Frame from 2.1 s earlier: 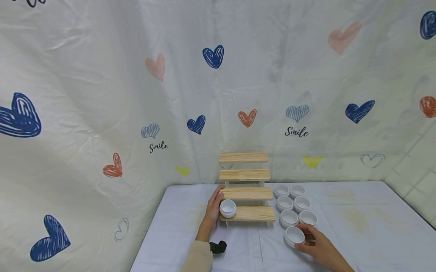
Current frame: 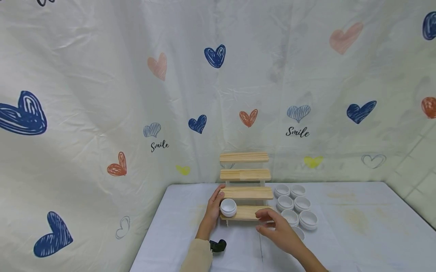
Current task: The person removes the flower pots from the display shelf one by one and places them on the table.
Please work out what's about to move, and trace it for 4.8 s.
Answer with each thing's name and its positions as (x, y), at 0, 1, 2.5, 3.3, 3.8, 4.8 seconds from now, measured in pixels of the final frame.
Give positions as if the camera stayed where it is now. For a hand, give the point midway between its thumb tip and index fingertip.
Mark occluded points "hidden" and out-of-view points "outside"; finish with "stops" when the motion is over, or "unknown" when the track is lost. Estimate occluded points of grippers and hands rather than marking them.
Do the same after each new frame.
small white ceramic flower pot: (228, 208) (228, 207) (231, 208) (237, 210) (242, 212) (255, 218)
right hand: (262, 221) (238, 206) (237, 208) (242, 210) (248, 213) (261, 219)

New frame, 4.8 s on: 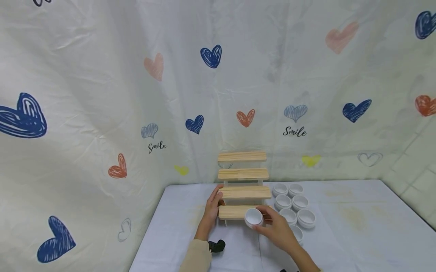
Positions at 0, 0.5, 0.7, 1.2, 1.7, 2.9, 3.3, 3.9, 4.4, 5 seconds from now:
small white ceramic flower pot: (253, 218) (266, 221) (273, 222) (293, 223) (305, 226) (314, 235) stops
right hand: (259, 218) (273, 221) (280, 221) (299, 222) (312, 226) (321, 233) stops

